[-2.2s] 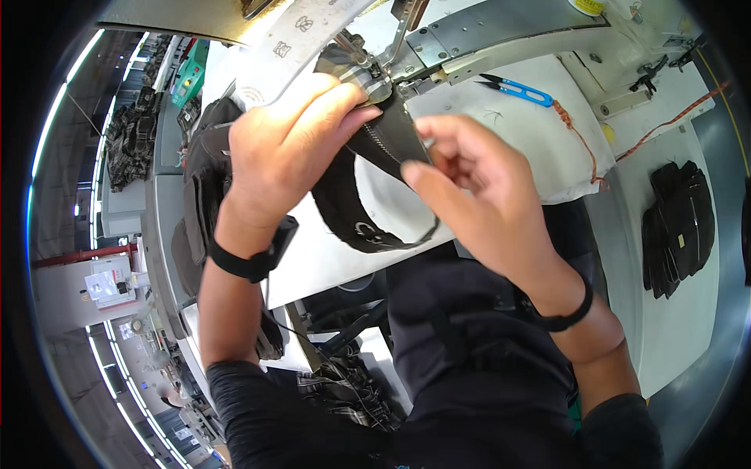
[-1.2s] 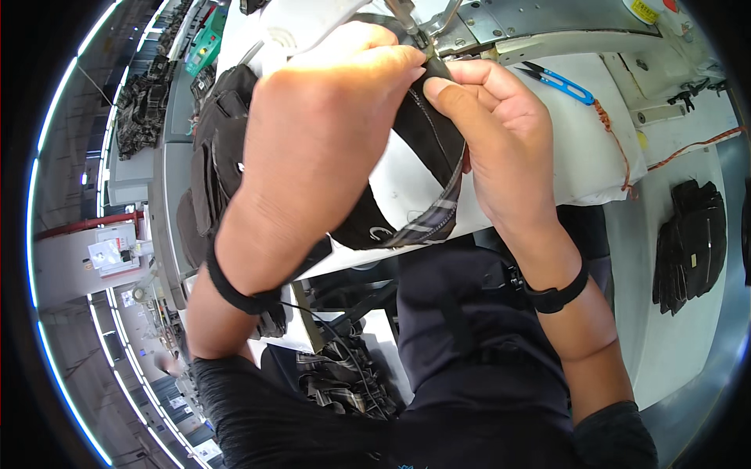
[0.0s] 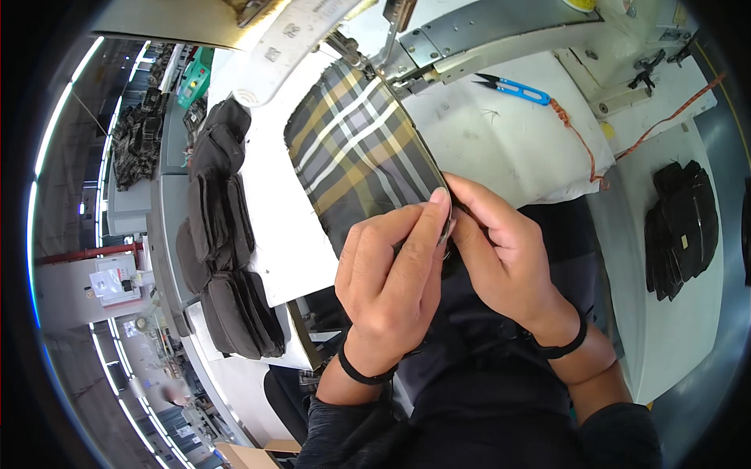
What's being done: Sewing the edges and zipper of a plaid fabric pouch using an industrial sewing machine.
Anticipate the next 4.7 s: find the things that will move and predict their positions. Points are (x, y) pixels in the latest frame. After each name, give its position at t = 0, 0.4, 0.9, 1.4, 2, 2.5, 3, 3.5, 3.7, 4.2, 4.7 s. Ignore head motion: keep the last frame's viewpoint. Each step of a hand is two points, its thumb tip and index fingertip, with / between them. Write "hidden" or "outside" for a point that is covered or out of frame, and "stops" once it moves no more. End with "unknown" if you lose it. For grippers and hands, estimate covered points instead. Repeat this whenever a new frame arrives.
plaid fabric pouch with black zipper band: (370, 162) (359, 166) (354, 148) (349, 109) (376, 123) (365, 144) (350, 143) (351, 131) (349, 143) (343, 153) (354, 158)
left hand: (433, 229)/(438, 196) (434, 240)/(442, 211) (425, 186)/(422, 156) (389, 126)/(385, 103) (364, 125)/(363, 102) (360, 143)/(376, 114) (352, 110)/(360, 92) (342, 97)/(341, 84) (331, 107)/(348, 82) (327, 115)/(355, 92) (356, 112)/(366, 92)
right hand: (451, 216)/(439, 176) (454, 220)/(433, 180) (435, 176)/(418, 138) (407, 124)/(398, 102) (403, 146)/(405, 119) (399, 144)/(395, 122) (386, 113)/(390, 107) (368, 110)/(389, 114) (370, 104)/(403, 119) (374, 119)/(377, 117) (384, 112)/(384, 116)

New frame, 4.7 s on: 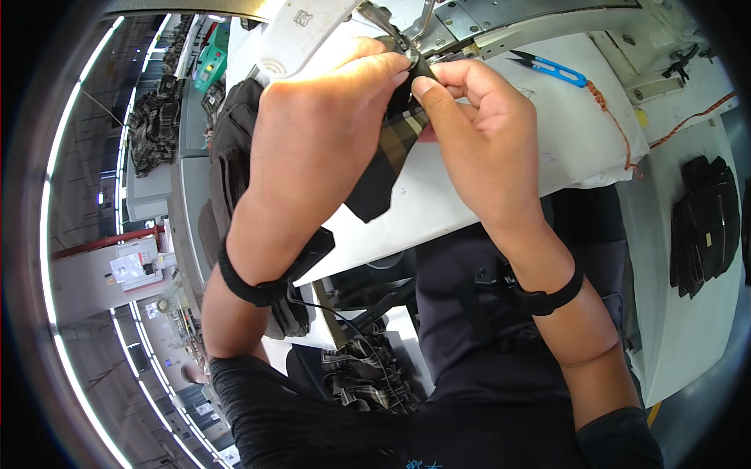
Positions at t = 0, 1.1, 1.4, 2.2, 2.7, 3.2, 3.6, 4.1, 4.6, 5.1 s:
plaid fabric pouch with black zipper band: (390, 131) (386, 115) (385, 115) (382, 100) (370, 86) (383, 91) (389, 95) (374, 90) (346, 67) (406, 90)
left hand: (391, 84)/(402, 63) (383, 88)/(383, 71) (379, 88)/(381, 74) (403, 105)/(403, 78) (420, 103)/(422, 80) (429, 124)/(432, 99) (436, 141)/(442, 113) (425, 116)/(430, 91) (407, 91)/(410, 69) (387, 101)/(396, 78)
right hand: (421, 84)/(421, 88) (443, 126)/(427, 95) (443, 125)/(424, 106) (442, 135)/(421, 92) (444, 121)/(420, 82) (451, 125)/(436, 88) (463, 139)/(451, 113) (449, 111)/(436, 90) (430, 78)/(433, 76) (431, 98)/(441, 77)

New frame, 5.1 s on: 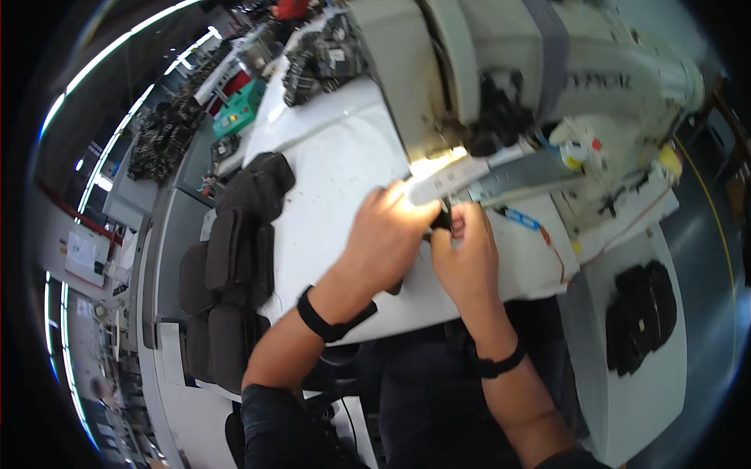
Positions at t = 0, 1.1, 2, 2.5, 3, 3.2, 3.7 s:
plaid fabric pouch with black zipper band: (428, 220) (432, 265) (427, 257) (425, 270) (418, 255) (413, 246) (403, 226)
left hand: (417, 225)/(427, 212) (437, 219)/(435, 210) (393, 284)/(369, 248) (389, 299)/(374, 263) (385, 275)/(370, 242) (383, 265)/(368, 233) (375, 235)/(364, 207)
right hand: (440, 228)/(450, 216) (441, 225)/(437, 226) (450, 246)/(447, 245) (458, 271)/(450, 278) (453, 244)/(444, 249) (448, 235)/(440, 239) (446, 221)/(441, 225)

